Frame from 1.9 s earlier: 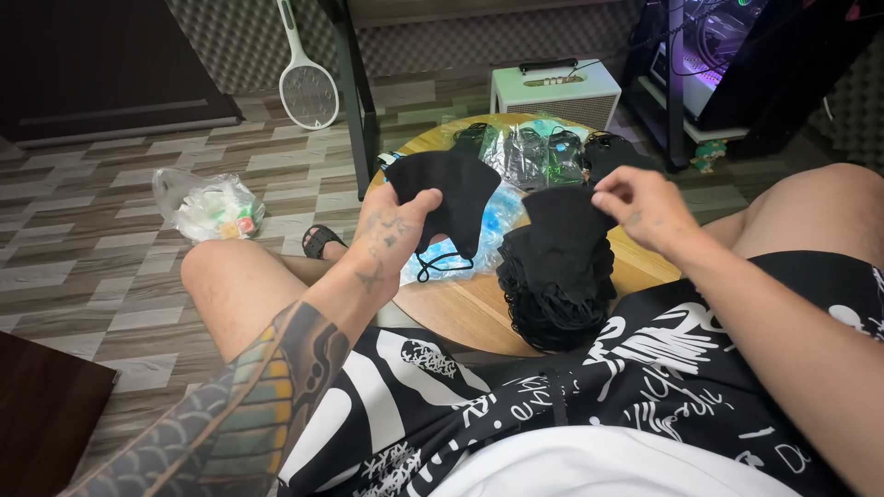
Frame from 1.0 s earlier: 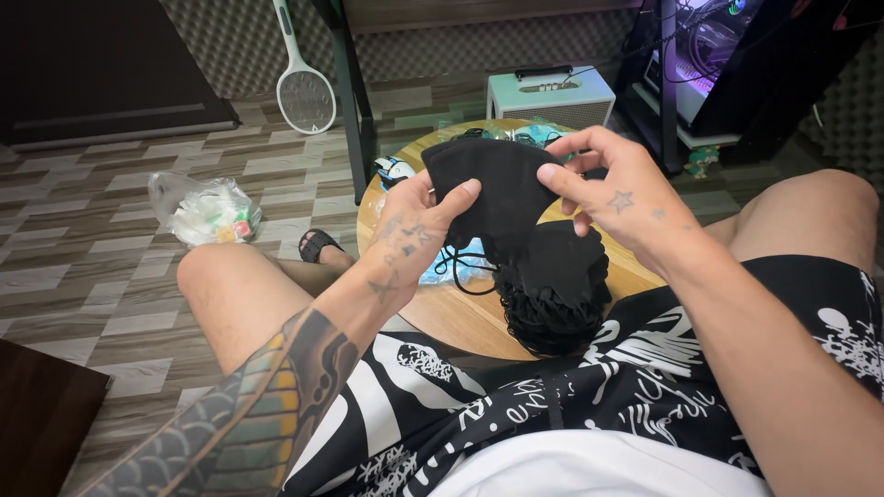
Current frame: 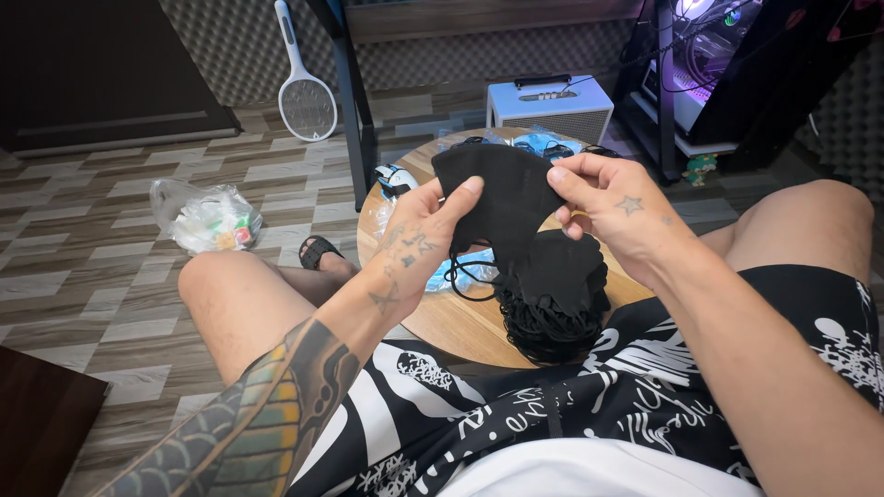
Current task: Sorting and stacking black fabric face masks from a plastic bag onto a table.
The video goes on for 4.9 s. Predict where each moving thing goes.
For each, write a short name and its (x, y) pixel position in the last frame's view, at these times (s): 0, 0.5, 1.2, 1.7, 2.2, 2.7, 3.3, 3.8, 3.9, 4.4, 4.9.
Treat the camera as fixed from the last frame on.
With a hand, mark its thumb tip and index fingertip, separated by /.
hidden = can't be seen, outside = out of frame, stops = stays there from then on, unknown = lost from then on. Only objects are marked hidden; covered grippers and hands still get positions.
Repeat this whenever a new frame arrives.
stack of black fabric masks: (495, 193) (461, 188) (455, 195) (449, 203) (443, 190) (484, 200) (511, 204) (512, 203) (512, 202) (499, 218) (478, 199)
black fabric mask: hidden (553, 264) (553, 259) (572, 202) (497, 201) (498, 201) hidden hidden hidden hidden hidden
left hand: (485, 177)/(498, 194) (439, 184)/(451, 198) (439, 185)/(452, 193) (436, 191)/(448, 202) (477, 189)/(485, 211) (441, 129)/(503, 171) (442, 138)/(471, 128) (449, 139)/(472, 129) (441, 136)/(469, 132) (503, 203)/(508, 220) (471, 185)/(473, 202)
right hand: (555, 172)/(543, 173) (587, 230)/(591, 227) (587, 242)/(597, 229) (615, 193)/(617, 186) (540, 177)/(546, 176) (545, 175)/(542, 198) (550, 164)/(525, 166) (547, 165)/(522, 163) (551, 164)/(526, 163) (533, 167)/(513, 170) (577, 189)/(581, 180)

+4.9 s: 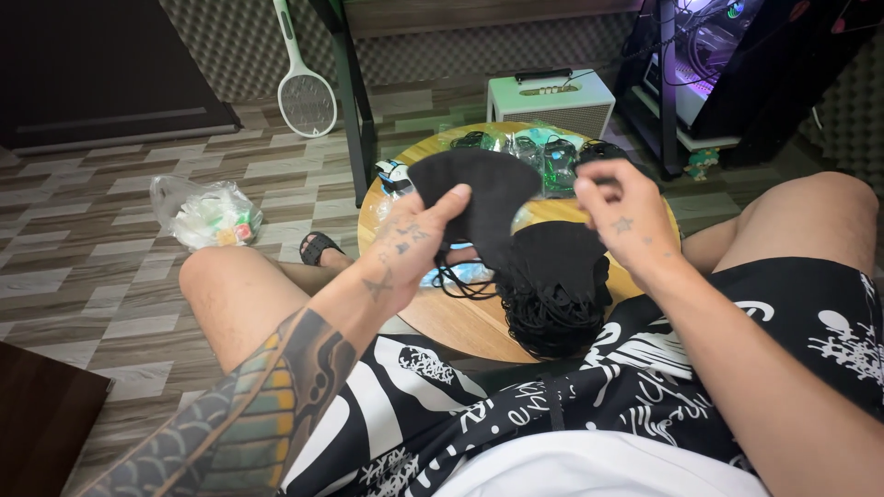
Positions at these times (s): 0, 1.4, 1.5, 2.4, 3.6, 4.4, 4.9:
stack of black fabric masks: (479, 193) (451, 203) (449, 203) (470, 200) (519, 193) (502, 197) (462, 195)
black fabric mask: (558, 257) (562, 226) (562, 207) (490, 205) hidden hidden hidden
left hand: (472, 180)/(474, 196) (438, 193)/(435, 203) (441, 191)/(438, 202) (500, 193)/(501, 216) (454, 139)/(477, 122) (506, 188)/(507, 202) (451, 188)/(450, 195)
right hand: (579, 183)/(583, 175) (596, 211)/(598, 201) (604, 189)/(603, 181) (532, 185)/(535, 170) (561, 153)/(540, 148) (569, 143)/(540, 145) (570, 248)/(576, 219)

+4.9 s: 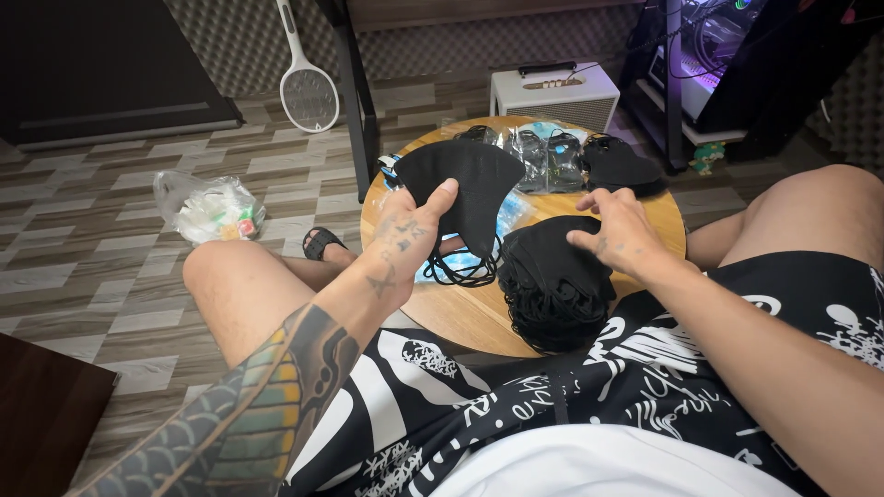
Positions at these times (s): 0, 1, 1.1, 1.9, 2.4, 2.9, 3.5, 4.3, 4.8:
stack of black fabric masks: (466, 186) (448, 194) (449, 193) (478, 199) (499, 186) (527, 179) (507, 192) (470, 181) (470, 182)
black fabric mask: (555, 253) (566, 168) (555, 156) (499, 196) (510, 191) hidden hidden hidden hidden
left hand: (455, 179)/(454, 187) (436, 188)/(433, 196) (436, 186)/(432, 201) (448, 142)/(504, 179) (479, 140)/(502, 168) (463, 120)/(487, 106) (516, 182)/(517, 206) (456, 177)/(458, 194) (455, 172)/(459, 191)
right hand: (574, 240)/(581, 211) (604, 138)/(608, 127) (590, 128)/(593, 131) (526, 169)/(529, 161) (552, 142)/(531, 132) (567, 138)/(549, 134) (548, 150)/(528, 145) (574, 254)/(581, 223) (576, 239)/(586, 215)

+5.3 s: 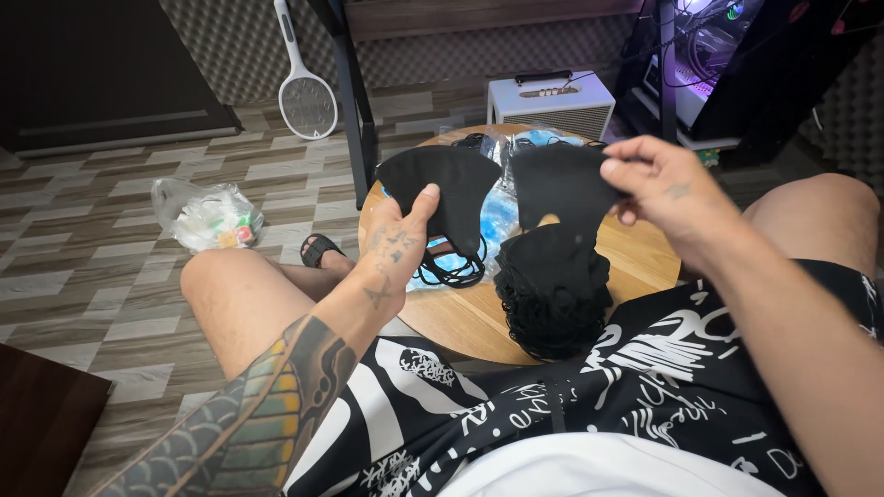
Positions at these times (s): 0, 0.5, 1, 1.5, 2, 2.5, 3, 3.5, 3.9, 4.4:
stack of black fabric masks: (446, 189) (464, 178) (474, 185) (488, 198) (517, 182) (518, 184) (516, 198) (486, 188) (477, 185) (474, 186)
black fabric mask: (564, 186) (492, 201) (495, 198) (498, 205) hidden hidden hidden hidden hidden hidden
left hand: (420, 196)/(422, 213) (497, 185)/(501, 203) (505, 190)/(509, 212) (469, 174)/(489, 210) (447, 127)/(466, 119) (446, 120)/(468, 115) (509, 160)/(508, 178) (483, 178)/(486, 194) (470, 178)/(472, 187) (469, 180)/(469, 186)
right hand: (606, 168)/(605, 154) (532, 181)/(535, 165) (532, 178)/(542, 166) (523, 173)/(521, 154) (557, 150)/(536, 139) (545, 144)/(525, 134) (554, 149)/(528, 143) (575, 142)/(543, 171) (562, 261)/(572, 225) (565, 258)/(573, 225)

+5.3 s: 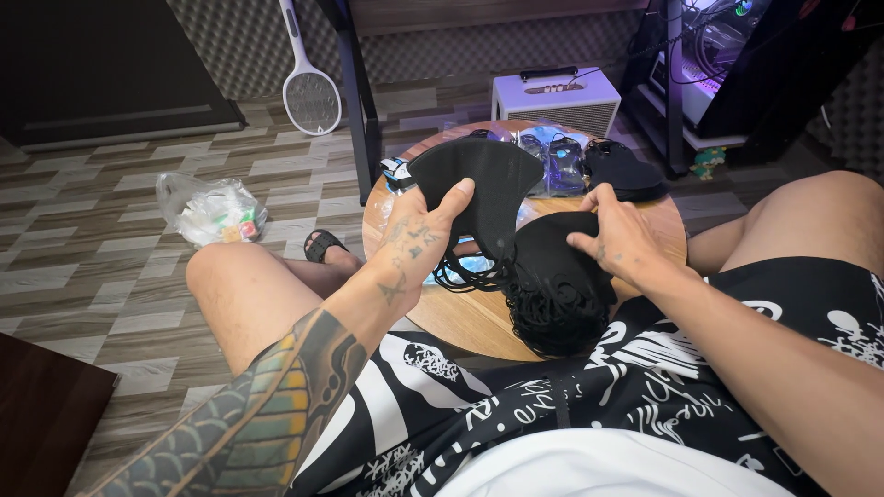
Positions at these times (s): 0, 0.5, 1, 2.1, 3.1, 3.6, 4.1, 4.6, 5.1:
stack of black fabric masks: (481, 184) (472, 183) (463, 187) (480, 198) (533, 175) (532, 174) (534, 179) (535, 189) (529, 184)
black fabric mask: (558, 248) (556, 222) (557, 138) (513, 195) hidden hidden hidden hidden hidden
left hand: (471, 176)/(467, 185) (468, 179)/(468, 188) (453, 182)/(425, 214) (457, 110)/(522, 162) (457, 97)/(480, 94) (459, 102)/(478, 100) (464, 107)/(481, 105) (524, 146)/(535, 178) (541, 187)/(540, 201)
right hand: (574, 243)/(589, 214) (583, 191)/(580, 181) (591, 129)/(592, 128) (544, 168)/(548, 157) (564, 145)/(552, 129) (569, 136)/(552, 125) (564, 145)/(546, 132) (587, 149)/(566, 138) (579, 139)/(550, 133)

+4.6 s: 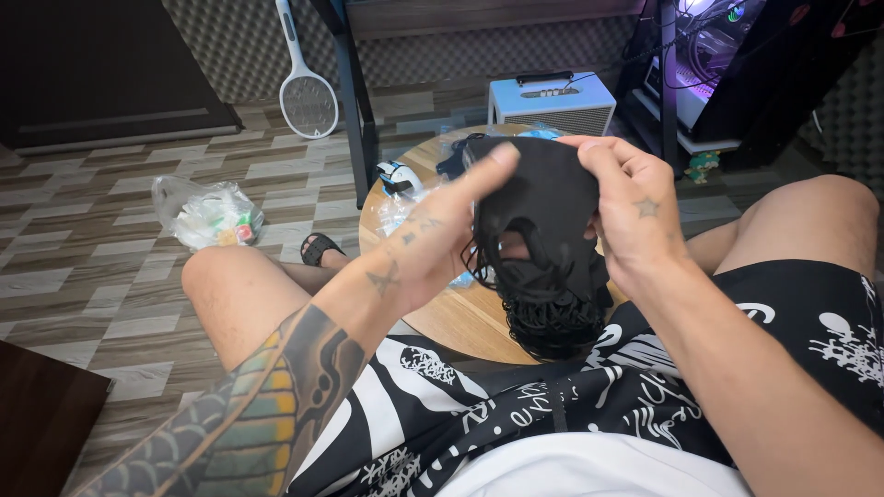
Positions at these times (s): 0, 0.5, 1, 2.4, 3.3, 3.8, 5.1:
stack of black fabric masks: (532, 193) (525, 189) (458, 171) (450, 199) (475, 184) (492, 189) (534, 173)
black fabric mask: hidden hidden (555, 261) (571, 209) (500, 194) (505, 192) hidden
left hand: (520, 152)/(532, 183) (537, 192)/(536, 206) (442, 185)/(437, 198) (429, 210)/(422, 216) (497, 193)/(501, 201) (472, 173)/(486, 186) (461, 107)/(496, 107)
right hand: (583, 155)/(563, 143) (575, 144)/(547, 138) (576, 233)/(585, 210) (611, 186)/(617, 177) (541, 166)/(541, 168) (543, 166)/(543, 179) (574, 141)/(546, 132)

